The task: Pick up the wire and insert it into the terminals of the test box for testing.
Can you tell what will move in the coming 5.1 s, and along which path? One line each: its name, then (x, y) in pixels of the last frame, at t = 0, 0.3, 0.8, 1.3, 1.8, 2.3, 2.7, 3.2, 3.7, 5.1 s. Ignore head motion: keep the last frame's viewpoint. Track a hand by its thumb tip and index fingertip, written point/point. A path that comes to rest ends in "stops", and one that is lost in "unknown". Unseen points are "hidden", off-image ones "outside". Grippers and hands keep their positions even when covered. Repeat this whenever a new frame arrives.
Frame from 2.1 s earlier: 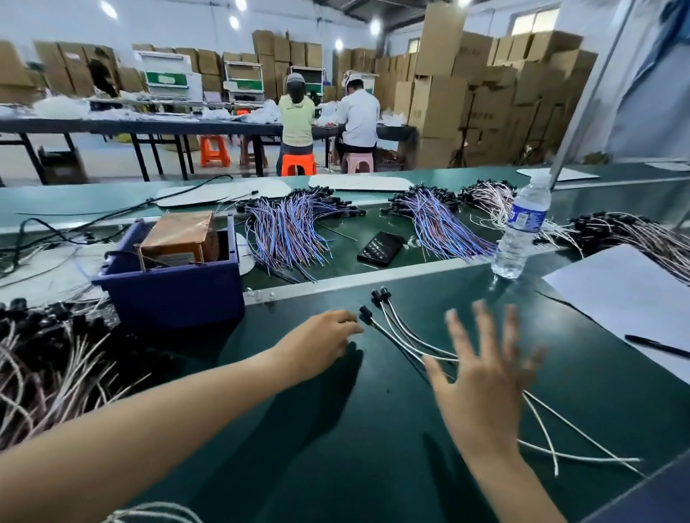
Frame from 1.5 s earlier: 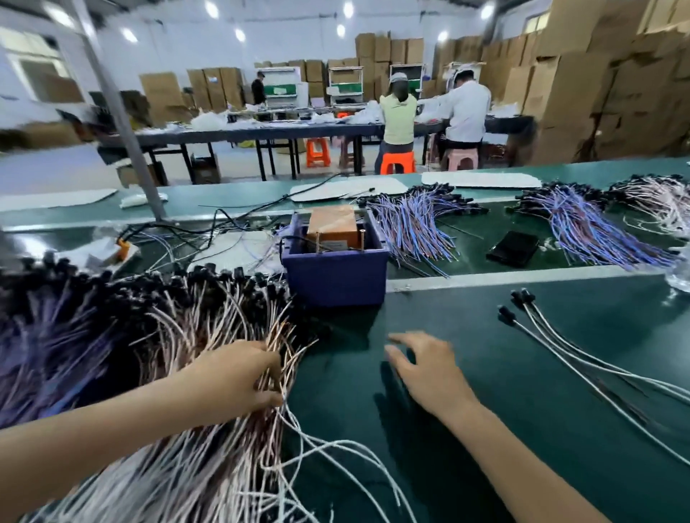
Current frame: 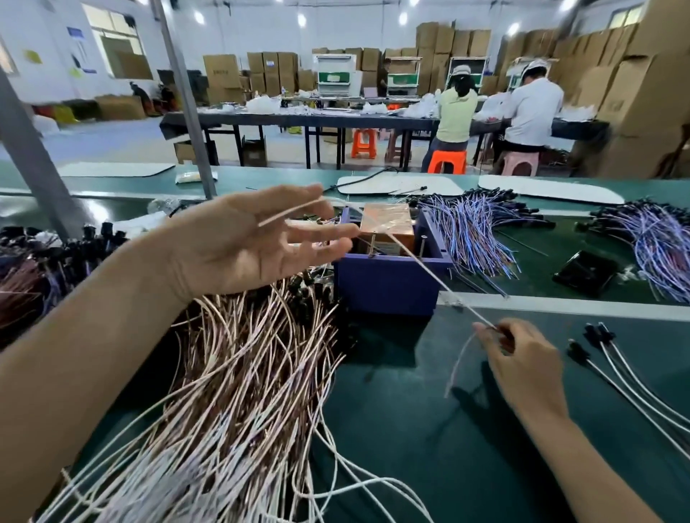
white and brown wire with black bulb socket: (431, 275) (459, 269) (417, 351) (379, 323) (383, 328) (385, 336) (388, 336) (393, 331) (397, 334) (689, 506)
left hand: (324, 197)/(327, 218) (289, 155)/(328, 164) (375, 273)/(378, 274) (361, 270)/(359, 284) (358, 271)/(358, 284) (358, 272)/(357, 284) (357, 272)/(357, 285) (357, 270)/(357, 283) (358, 270)/(358, 283) (408, 356)/(416, 356)
right hand: (479, 324)/(491, 329) (494, 322)/(477, 336) (453, 300)/(438, 303) (436, 269)/(430, 273) (429, 274)/(423, 285) (428, 271)/(423, 282) (429, 270)/(424, 279) (433, 267)/(427, 279) (430, 270)/(424, 279) (604, 374)/(582, 367)

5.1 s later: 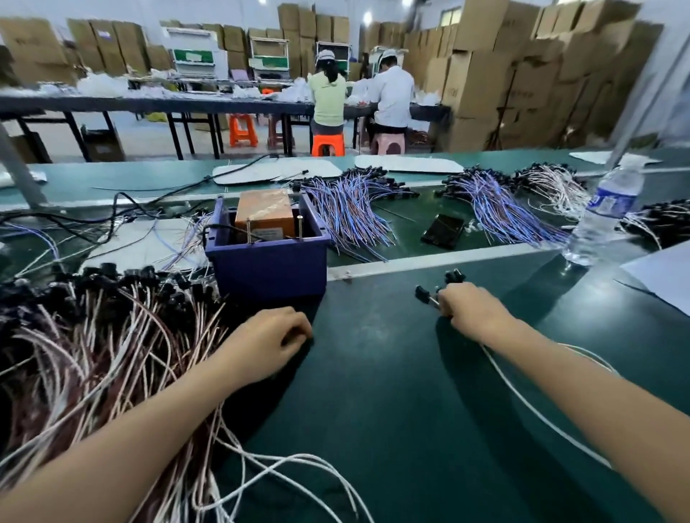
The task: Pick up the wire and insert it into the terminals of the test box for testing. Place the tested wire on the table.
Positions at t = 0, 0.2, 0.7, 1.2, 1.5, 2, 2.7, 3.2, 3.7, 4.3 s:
white and brown wire with black bulb socket: (512, 388) (435, 301) (446, 305) stops
white and brown wire with black bulb socket: hidden hidden (243, 326) (292, 295) (320, 288) (283, 256) (334, 272) (340, 273) (310, 298) (306, 361)
left hand: (306, 336)/(314, 334) (255, 329)/(265, 300) (250, 307)/(253, 275) (283, 308)/(286, 297) (261, 304)/(263, 309) (296, 244)/(303, 248) (264, 241)/(285, 234) (260, 244)/(278, 235) (271, 264)/(288, 263) (257, 297)/(269, 304)
right hand: (460, 309)/(446, 307) (455, 299)/(441, 300) (266, 291)/(261, 305) (302, 279)/(304, 283) (395, 263)/(394, 269) (303, 273)/(295, 269) (335, 276)/(339, 252) (393, 399)/(377, 390) (337, 314)/(344, 309) (322, 258)/(320, 248)

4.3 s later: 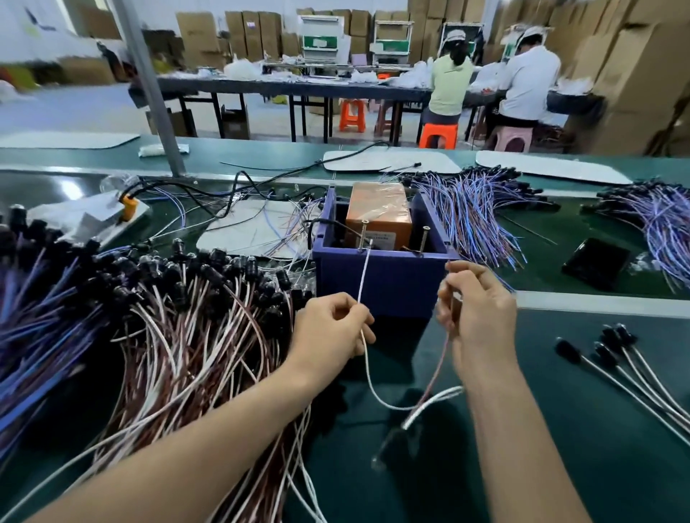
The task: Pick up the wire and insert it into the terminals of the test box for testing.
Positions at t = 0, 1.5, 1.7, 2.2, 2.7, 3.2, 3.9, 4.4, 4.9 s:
white and brown wire with black bulb socket: (404, 408) (405, 377) (405, 377) (404, 375) (404, 375) (405, 373) (406, 374) (530, 410) outside
left hand: (358, 311)/(371, 325) (356, 295)/(363, 316) (356, 294)/(364, 316) (357, 294)/(364, 316) (360, 294)/(367, 317) (359, 291)/(368, 313) (359, 291)/(368, 314) (471, 313)/(474, 332) outside
right hand: (444, 281)/(447, 270) (428, 267)/(427, 265) (427, 264)/(430, 266) (424, 261)/(425, 264) (427, 260)/(430, 262) (427, 260)/(429, 263) (428, 262)/(429, 265) (537, 314)/(529, 311) outside

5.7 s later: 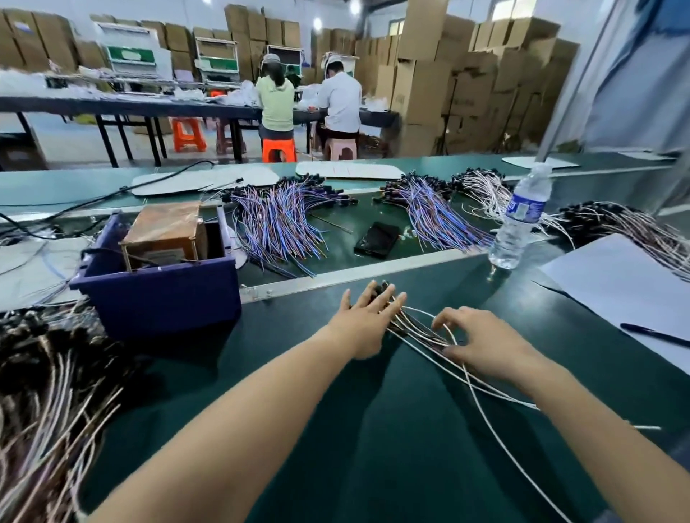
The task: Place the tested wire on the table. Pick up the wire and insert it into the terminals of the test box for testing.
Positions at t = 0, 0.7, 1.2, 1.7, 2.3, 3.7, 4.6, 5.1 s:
small bunch of white and brown bulb wires: (447, 350) (445, 353) (464, 360) (331, 307) stops
white and brown wire with black bulb socket: hidden hidden hidden hidden (110, 386) (183, 338) (182, 370) (210, 342)
left hand: (367, 329)/(403, 290) (388, 314)/(405, 299) (394, 315)/(412, 291) (114, 367)/(121, 350) (117, 376)/(121, 347) (29, 280)/(28, 282) (99, 297)/(108, 296) (115, 283)/(109, 300)
right hand: (443, 351)/(430, 330) (491, 397)/(455, 362) (535, 402)/(512, 385) (172, 407)/(159, 391) (121, 383)/(129, 366) (264, 360)/(256, 352) (202, 374)/(201, 379) (207, 293)/(198, 276)

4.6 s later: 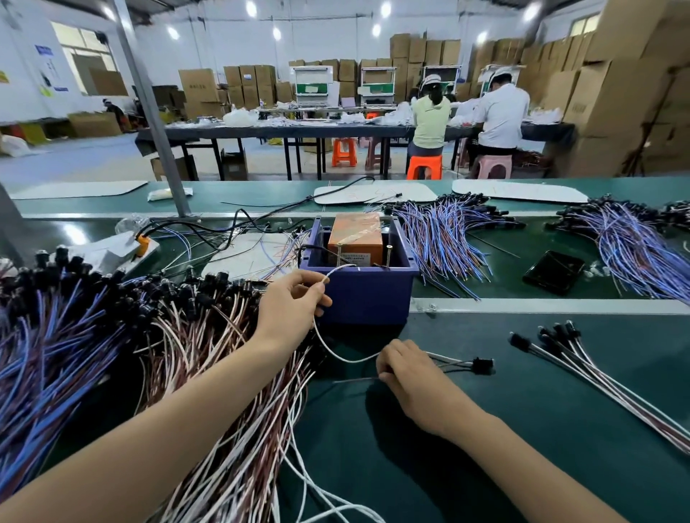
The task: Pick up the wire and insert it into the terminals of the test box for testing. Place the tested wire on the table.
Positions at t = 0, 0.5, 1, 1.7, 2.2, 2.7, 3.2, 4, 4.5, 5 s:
white and brown wire with black bulb socket: (367, 359) (396, 342) (396, 312) (397, 324) (395, 327) (394, 325) (395, 325) (377, 302) (408, 320) (541, 442)
left hand: (319, 284)/(328, 284) (328, 275)/(324, 288) (329, 272)/(326, 282) (333, 268)/(328, 276) (333, 270)/(327, 279) (333, 271)/(327, 280) (333, 272)/(328, 280) (349, 267)/(347, 275) (395, 319)/(377, 343) (556, 518)/outside
right hand: (378, 367)/(377, 372) (399, 297)/(398, 281) (400, 269)/(399, 284) (397, 275)/(398, 291) (395, 275)/(395, 292) (392, 275)/(391, 286) (392, 276)/(392, 287) (365, 281)/(368, 291) (383, 375)/(381, 380) (513, 392)/(546, 405)

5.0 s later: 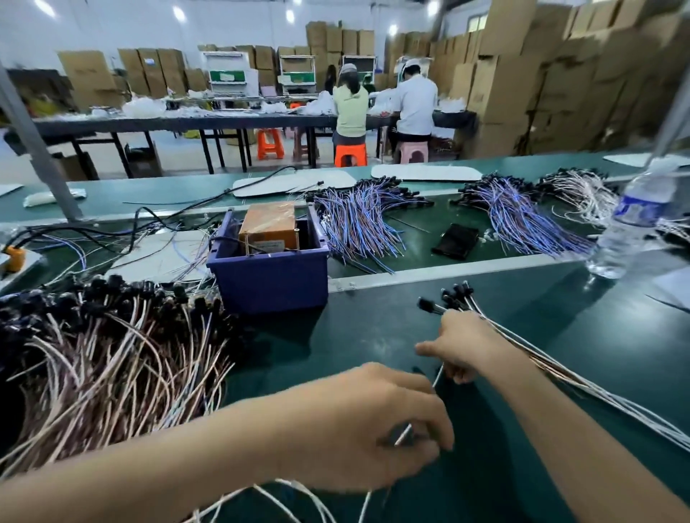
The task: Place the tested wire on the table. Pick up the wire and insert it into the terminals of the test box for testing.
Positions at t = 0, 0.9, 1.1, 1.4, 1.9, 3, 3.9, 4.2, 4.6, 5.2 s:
small bunch of white and brown bulb wires: (561, 372) (561, 372) (561, 372) (561, 372) (523, 326) (489, 337) stops
white and brown wire with black bulb socket: (433, 383) (539, 408) (603, 366) (578, 360) hidden hidden hidden hidden hidden hidden
white and brown wire with black bulb socket: hidden hidden hidden hidden hidden hidden (236, 360) (289, 315) (285, 319) (274, 305)
left hand: (431, 438)/(444, 444) (420, 301)/(422, 300) (434, 311)/(440, 312) (440, 312)/(446, 310) (435, 311)/(460, 284) (210, 381)/(232, 347) (239, 354)/(241, 351) (245, 341)/(265, 356) (223, 310)/(223, 331) (187, 276)/(234, 266)
right hand: (419, 348)/(443, 353) (467, 350)/(469, 356) (549, 360)/(562, 372) (636, 366)/(627, 363) (488, 330)/(507, 320) (270, 341)/(265, 323) (250, 360)/(247, 347) (371, 294)/(374, 285) (382, 324)/(373, 304) (281, 368)/(275, 361)

